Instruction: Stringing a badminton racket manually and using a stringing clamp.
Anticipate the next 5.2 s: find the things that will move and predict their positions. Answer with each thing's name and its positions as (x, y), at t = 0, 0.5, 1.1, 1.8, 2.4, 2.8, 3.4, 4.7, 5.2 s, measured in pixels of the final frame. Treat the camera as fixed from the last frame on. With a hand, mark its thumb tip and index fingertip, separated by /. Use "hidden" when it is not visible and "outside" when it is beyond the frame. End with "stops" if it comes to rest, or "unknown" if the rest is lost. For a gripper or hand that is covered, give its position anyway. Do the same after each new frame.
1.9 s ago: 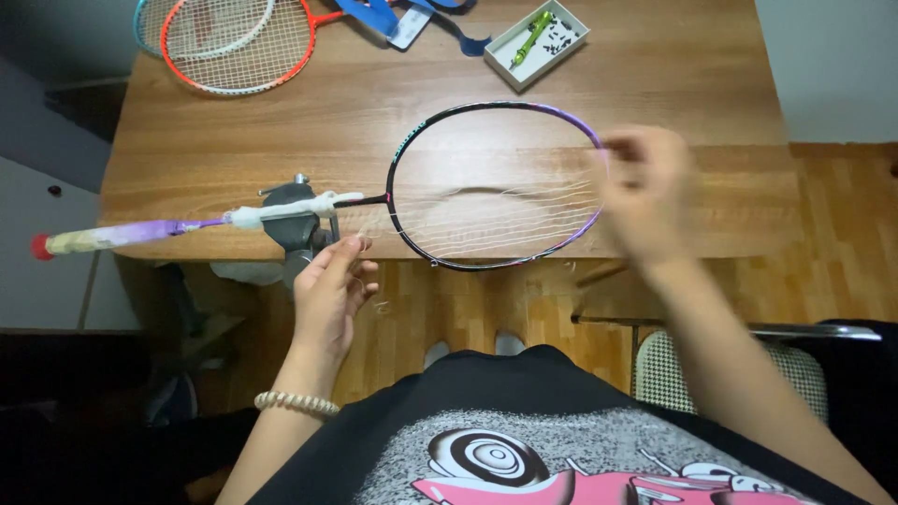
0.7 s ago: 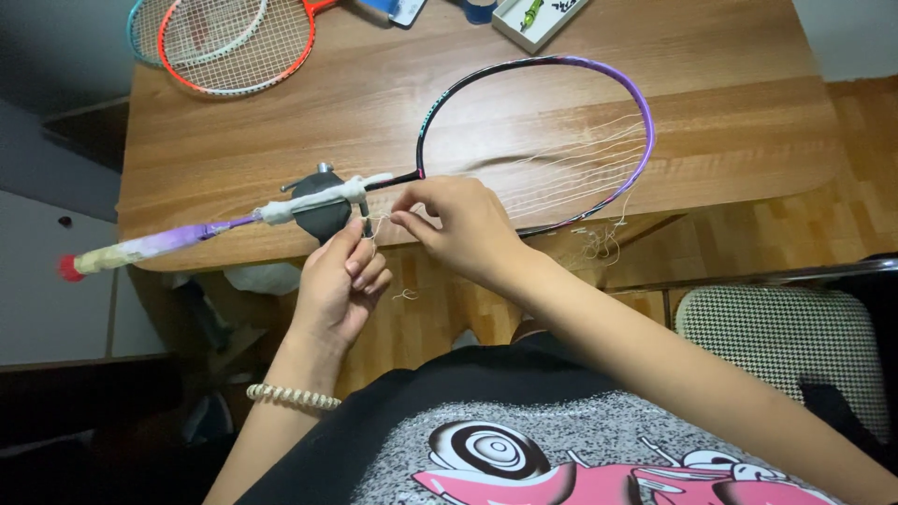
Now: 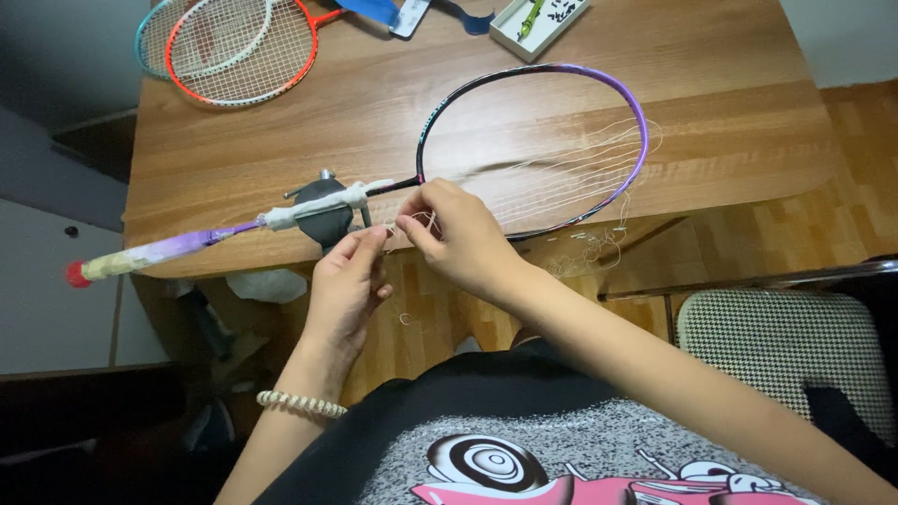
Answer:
white badminton string: (393, 227) (394, 223) (386, 221) (396, 224) (398, 230) (385, 220) (398, 241) (379, 247) (370, 241)
left hand: (377, 231)/(390, 234) (381, 228)/(392, 228) (388, 224)/(395, 218) (376, 215)/(393, 222) (384, 221)/(397, 222) (339, 218)/(355, 218) (378, 224)/(383, 210) (357, 250)/(377, 258) (310, 233)/(306, 223)
right hand: (402, 224)/(409, 219) (398, 225)/(406, 215) (398, 219)/(409, 215) (406, 206)/(412, 201) (396, 222)/(401, 223) (413, 199)/(403, 202) (401, 216)/(394, 220) (407, 218)/(400, 231) (405, 220)/(402, 228)

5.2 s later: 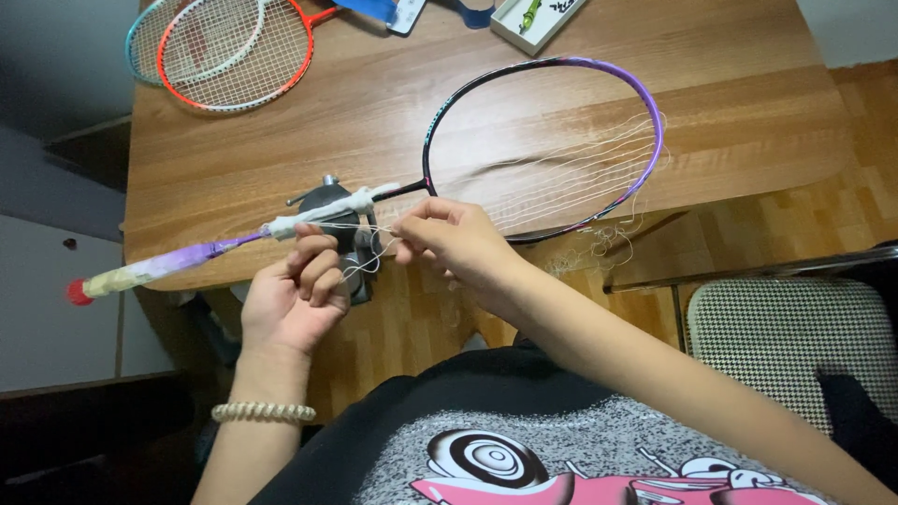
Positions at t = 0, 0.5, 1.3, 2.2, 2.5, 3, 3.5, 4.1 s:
white badminton string: (365, 245) (362, 244) (350, 250) (367, 250) (370, 249) (368, 242) (378, 232) (380, 237)
left hand: (305, 239)/(301, 229) (280, 228)/(274, 182) (304, 254)/(282, 178) (361, 243)/(372, 249) (369, 259)/(363, 255) (338, 250)/(318, 224) (343, 231)/(366, 223) (371, 251)/(380, 223)
right hand: (399, 223)/(396, 232) (402, 230)/(388, 252) (370, 237)/(367, 247) (381, 231)/(386, 213) (383, 248)/(397, 242) (392, 239)/(401, 237) (406, 218)/(411, 215) (406, 224)/(407, 196)

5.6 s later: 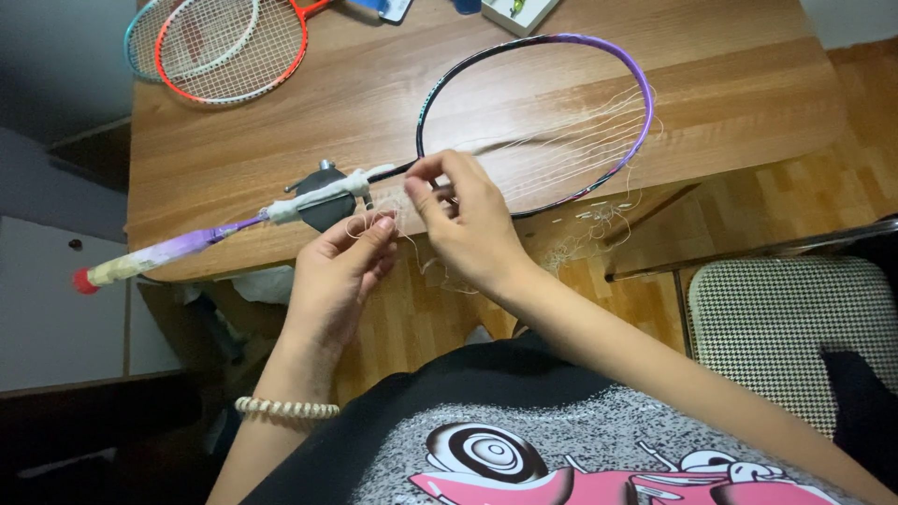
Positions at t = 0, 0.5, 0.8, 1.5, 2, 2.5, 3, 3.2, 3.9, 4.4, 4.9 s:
white badminton string: (390, 219) (387, 232) (379, 223) (375, 229) (382, 236) (376, 240) (373, 235) (362, 244) (322, 210) (345, 227) (355, 217)
left hand: (383, 224)/(393, 214) (391, 239)/(390, 229) (377, 231)/(379, 226) (369, 239)/(373, 235) (365, 244)/(373, 239) (332, 247)/(339, 240) (318, 249)/(326, 242) (295, 258)/(303, 252) (289, 228)/(303, 211) (321, 246)/(337, 217) (298, 215)/(331, 200)
right hand: (402, 190)/(413, 182) (394, 208)/(411, 203) (394, 187)/(400, 194) (434, 142)/(436, 157) (541, 93)/(539, 120) (745, 44)/(719, 63) (878, 93)/(889, 80) (844, 142)/(829, 139) (607, 320)/(647, 331) (361, 231)/(353, 211) (372, 194)/(365, 206)

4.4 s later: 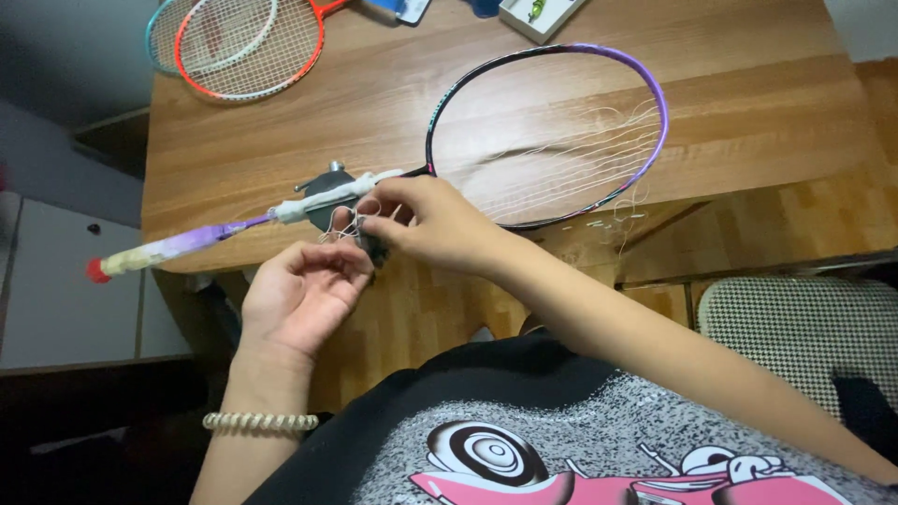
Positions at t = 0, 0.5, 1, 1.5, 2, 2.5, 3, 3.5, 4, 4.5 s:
white badminton string: (351, 229) (361, 220) (370, 204) (376, 200) (380, 205) (377, 209) (391, 209) (387, 215) (388, 211) (386, 207)
left hand: (326, 247)/(343, 218) (305, 217)/(338, 201) (357, 207)/(351, 187) (359, 209)/(356, 189) (362, 211)/(359, 199) (361, 212)/(356, 202) (365, 215)/(365, 208) (365, 215)/(361, 216) (356, 211)/(351, 213) (353, 204)/(345, 199)
right hand: (367, 233)/(359, 213) (379, 197)/(372, 208) (385, 191)/(388, 195) (390, 180)/(389, 183) (393, 172)/(392, 178) (391, 187)/(388, 189) (430, 148)/(427, 159) (448, 143)/(436, 172) (447, 137)/(441, 163) (414, 146)/(408, 163)

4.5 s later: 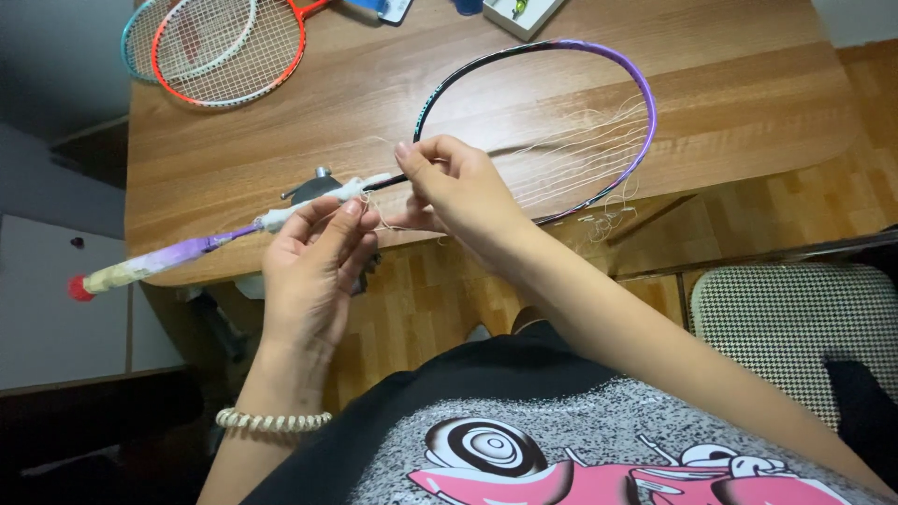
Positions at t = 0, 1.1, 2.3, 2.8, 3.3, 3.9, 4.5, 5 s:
white badminton string: (379, 210) (378, 208) (381, 213) (383, 219) (389, 218) (385, 219) (366, 223) (374, 242)
left hand: (346, 208)/(338, 203) (358, 210)/(346, 206) (371, 216)/(384, 227) (360, 215)/(374, 222) (365, 210)/(379, 218) (338, 224)/(348, 236) (284, 225)/(300, 230) (359, 196)/(409, 209)
right hand: (406, 149)/(400, 166) (381, 190)/(381, 195) (384, 194)/(373, 206) (386, 187)/(373, 198) (395, 185)/(376, 198) (416, 173)/(408, 189) (446, 173)/(444, 179) (382, 251)/(380, 256)

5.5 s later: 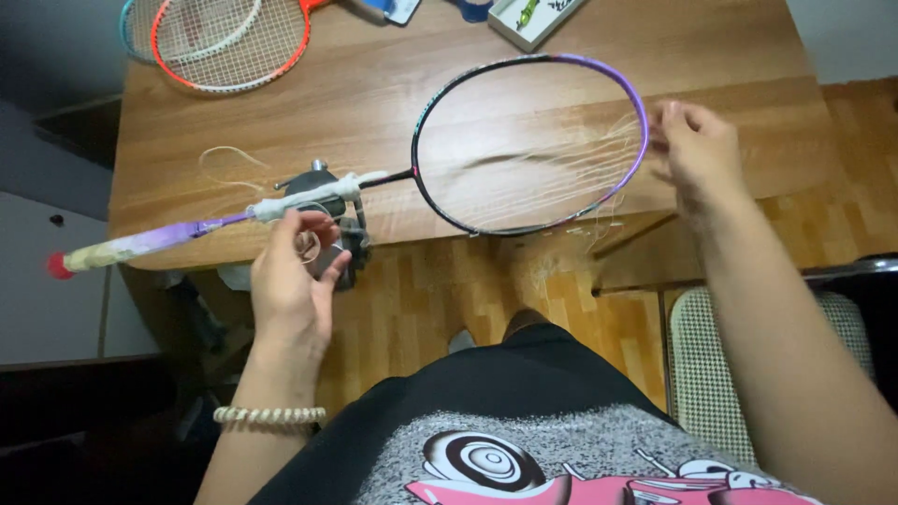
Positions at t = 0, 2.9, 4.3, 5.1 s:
white badminton string: (312, 241) (330, 213) (361, 211) (387, 188)
left hand: (287, 214)/(316, 221) (366, 186)/(398, 200) (326, 215)/(342, 221) (367, 182)/(383, 183)
right hand: (672, 108)/(659, 109) outside outside (402, 175)/(393, 149)

